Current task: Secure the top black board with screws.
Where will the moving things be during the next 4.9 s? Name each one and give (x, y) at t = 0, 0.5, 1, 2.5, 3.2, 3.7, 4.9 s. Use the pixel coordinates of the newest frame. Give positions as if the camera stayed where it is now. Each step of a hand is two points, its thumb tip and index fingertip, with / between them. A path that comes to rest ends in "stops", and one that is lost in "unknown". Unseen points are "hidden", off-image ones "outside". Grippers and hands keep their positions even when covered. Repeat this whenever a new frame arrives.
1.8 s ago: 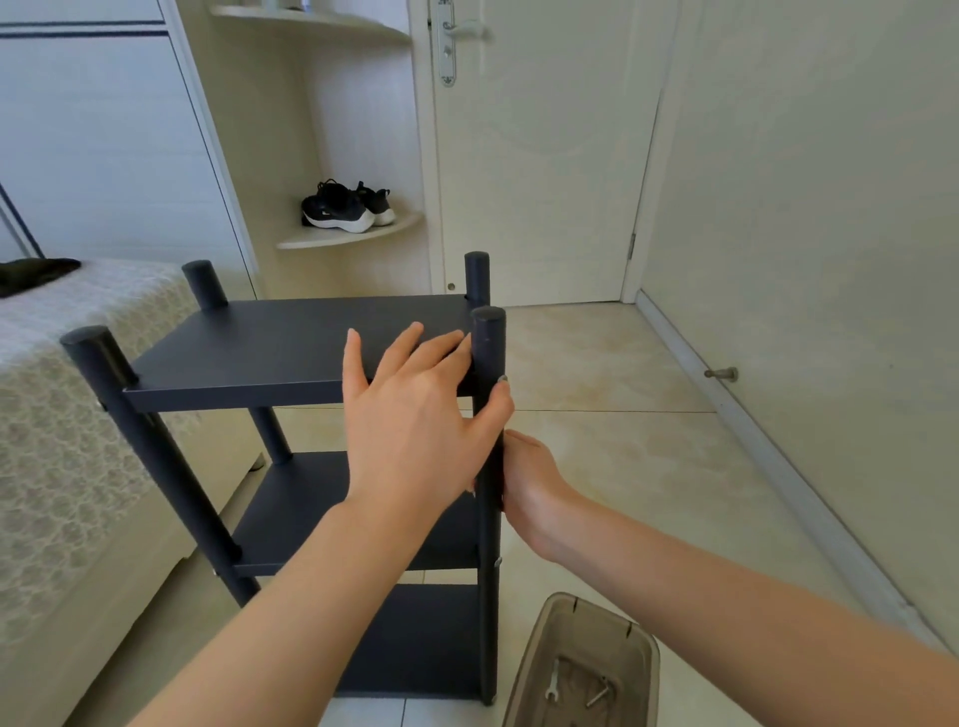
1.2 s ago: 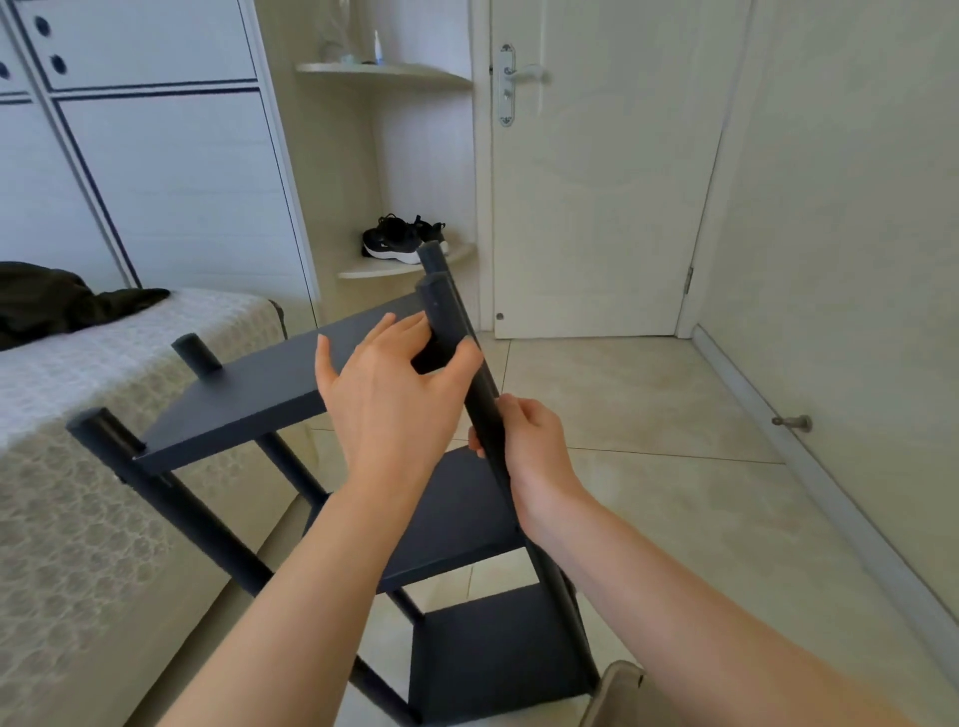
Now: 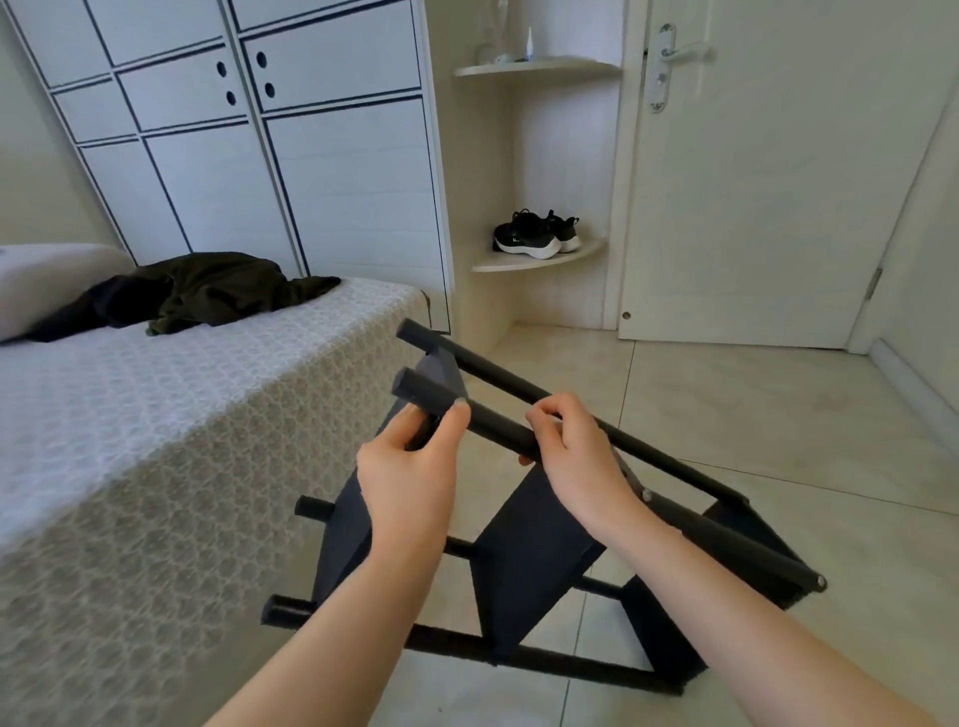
black three-tier shelf rack: (532, 547) (579, 589) (577, 623) (555, 609) (541, 602) (532, 600) (522, 600)
left hand: (461, 402)/(467, 434) (443, 551)/(424, 543) (416, 658)/(407, 659) (414, 671)/(429, 598) (413, 679)/(425, 615) (415, 679)/(426, 613) (411, 687)/(424, 620)
right hand: (530, 409)/(526, 412) (509, 516)/(510, 520) (487, 604)/(488, 614) (457, 638)/(451, 635) (427, 649)/(423, 653) (427, 664)/(416, 670) (419, 682)/(409, 695)

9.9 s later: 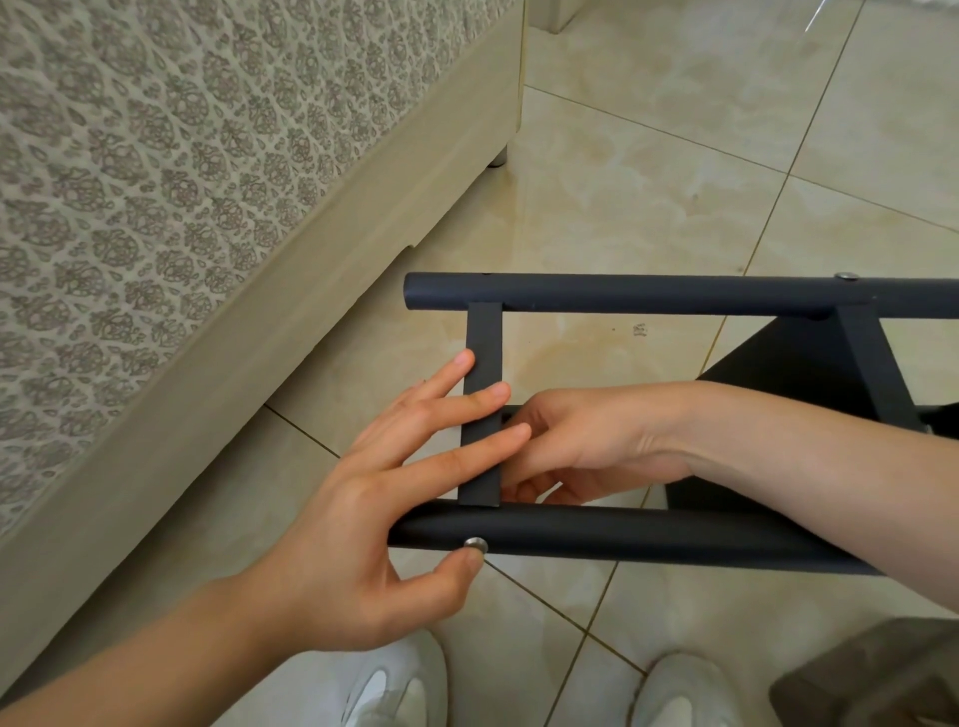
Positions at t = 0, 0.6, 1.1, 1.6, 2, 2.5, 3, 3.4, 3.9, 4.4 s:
right hand: (483, 490)/(471, 509) (480, 486)/(467, 507) (483, 492)/(467, 506) (483, 495)/(470, 512) (486, 489)/(477, 512) (486, 489)/(476, 513) (494, 484)/(489, 498) (483, 485)/(474, 505) stops

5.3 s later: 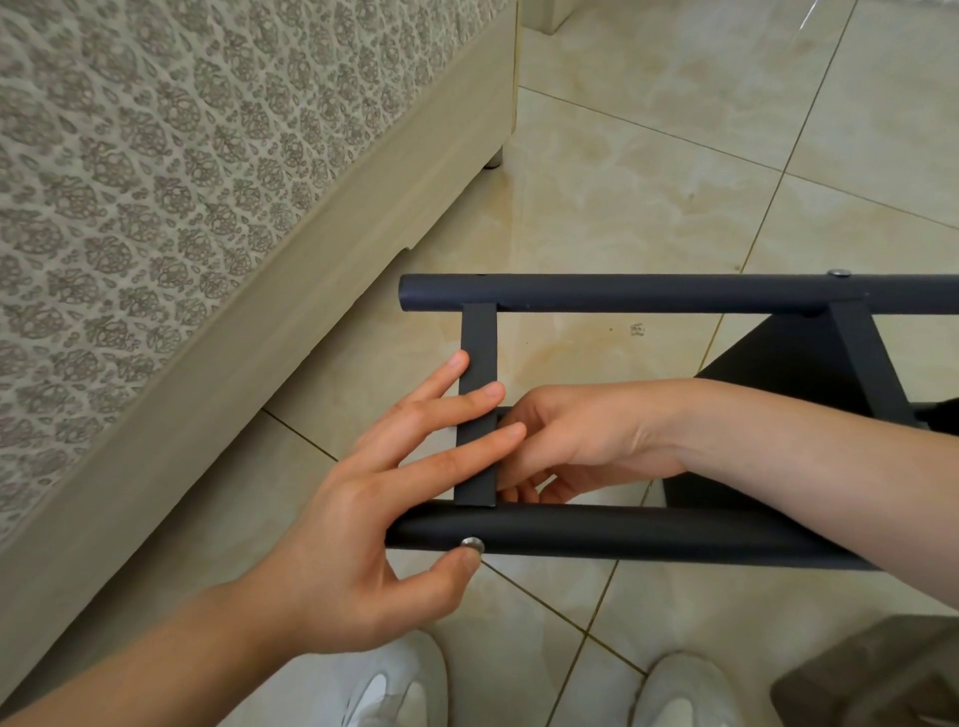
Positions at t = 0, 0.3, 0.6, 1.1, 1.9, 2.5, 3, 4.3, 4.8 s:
black three-tier shelf rack: (773, 424) (773, 425) (776, 426) (775, 426) (772, 418) (852, 480) (873, 499) hidden hidden
left hand: (474, 524)/(515, 418) (474, 524)/(512, 418) (478, 525)/(515, 421) (474, 528)/(513, 409) (483, 518)/(519, 420) (497, 527)/(462, 380) (502, 475)/(487, 435) unknown
right hand: (485, 490)/(479, 503) (480, 489)/(473, 507) (479, 491)/(472, 505) (485, 501)/(468, 509) (512, 485)/(480, 497) (661, 540)/(608, 484) (790, 518)/(701, 460) unknown

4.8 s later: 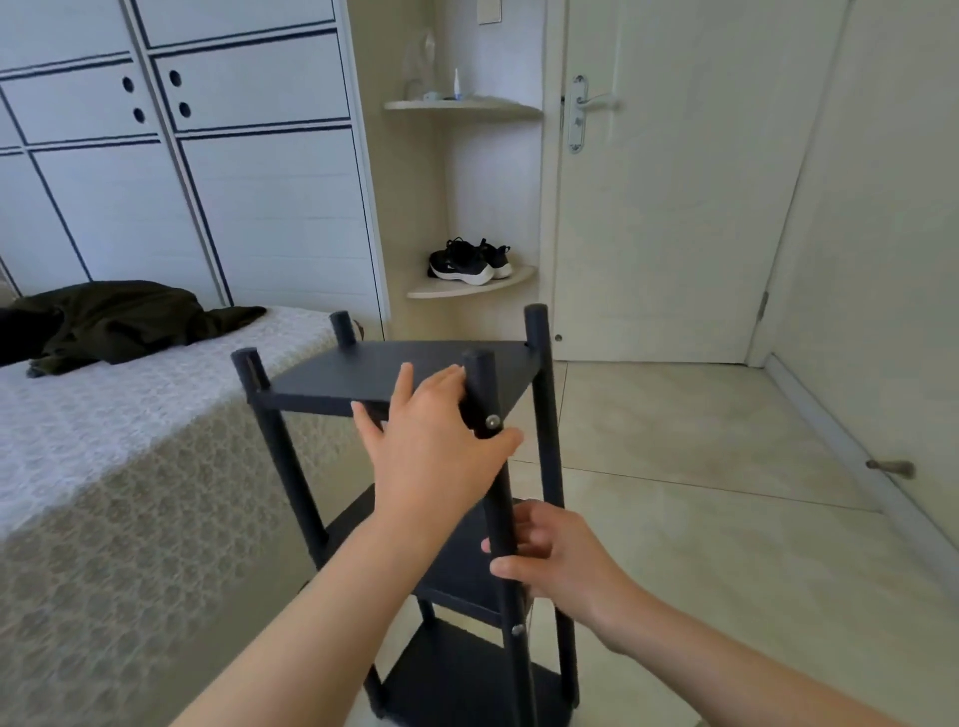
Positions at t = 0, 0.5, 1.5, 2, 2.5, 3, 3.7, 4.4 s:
black three-tier shelf rack: (442, 547) (471, 608) (452, 595) (495, 576) (532, 596) (512, 619) stops
left hand: (517, 419)/(489, 404) (511, 485)/(487, 445) (488, 510)/(493, 483) (479, 487)/(459, 403) (462, 509)/(472, 443) (425, 525)/(425, 445) (581, 545)/(582, 507) (551, 527)/(560, 472)
right hand: (489, 562)/(490, 525) (502, 572)/(514, 553) (567, 492)/(563, 441) (593, 500)/(596, 454) (619, 554)/(625, 507) (598, 571)/(604, 538) (589, 566)/(575, 556) (591, 561)/(569, 542)

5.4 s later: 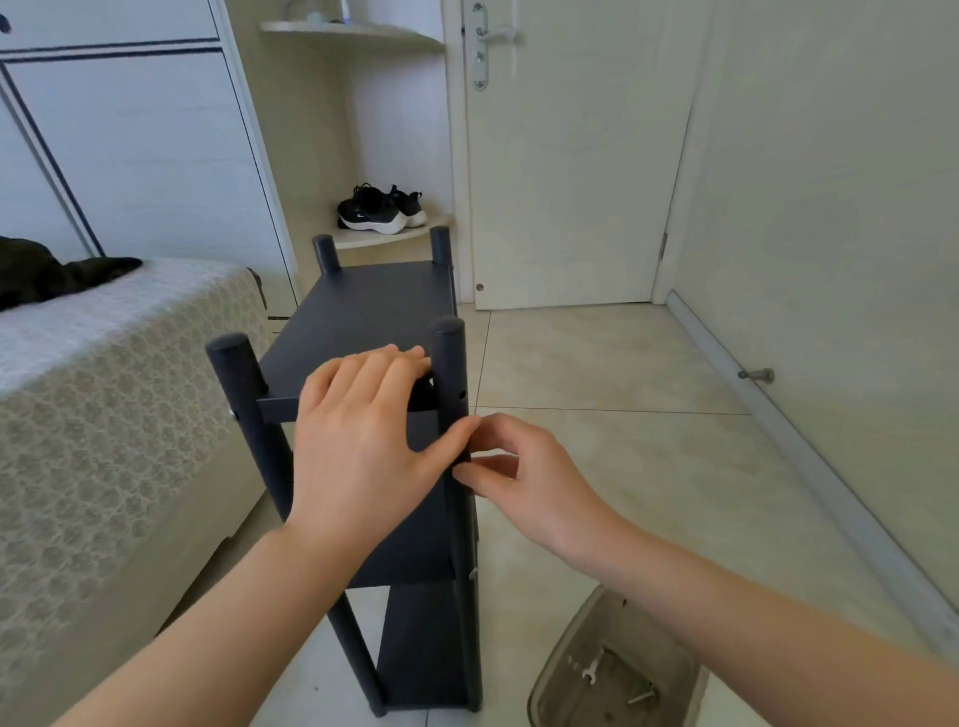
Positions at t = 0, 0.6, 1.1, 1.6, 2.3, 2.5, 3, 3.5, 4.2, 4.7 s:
black three-tier shelf rack: (397, 502) (394, 499) (390, 502) (383, 502) (390, 513) (394, 514) (398, 509) (425, 495) (437, 492) (422, 494)
translucent brown plastic bin: (617, 675) (617, 675) (617, 675) (617, 675) (610, 704) (586, 700) (571, 711) stops
left hand: (468, 413)/(419, 372) (477, 417)/(422, 369) (474, 418)/(424, 365) (470, 419)/(423, 367) (470, 416)/(417, 364) (472, 418)/(418, 365) (476, 415)/(428, 367) (472, 411)/(427, 370) (474, 407)/(425, 373) (480, 414)/(440, 375)
right hand: (453, 463)/(449, 440) (474, 467)/(465, 450) (525, 494)/(520, 484) (547, 666)/(567, 696) outside outside (565, 704)/(570, 719) (565, 671)/(569, 673) (564, 676)/(554, 663) (568, 665)/(557, 652)

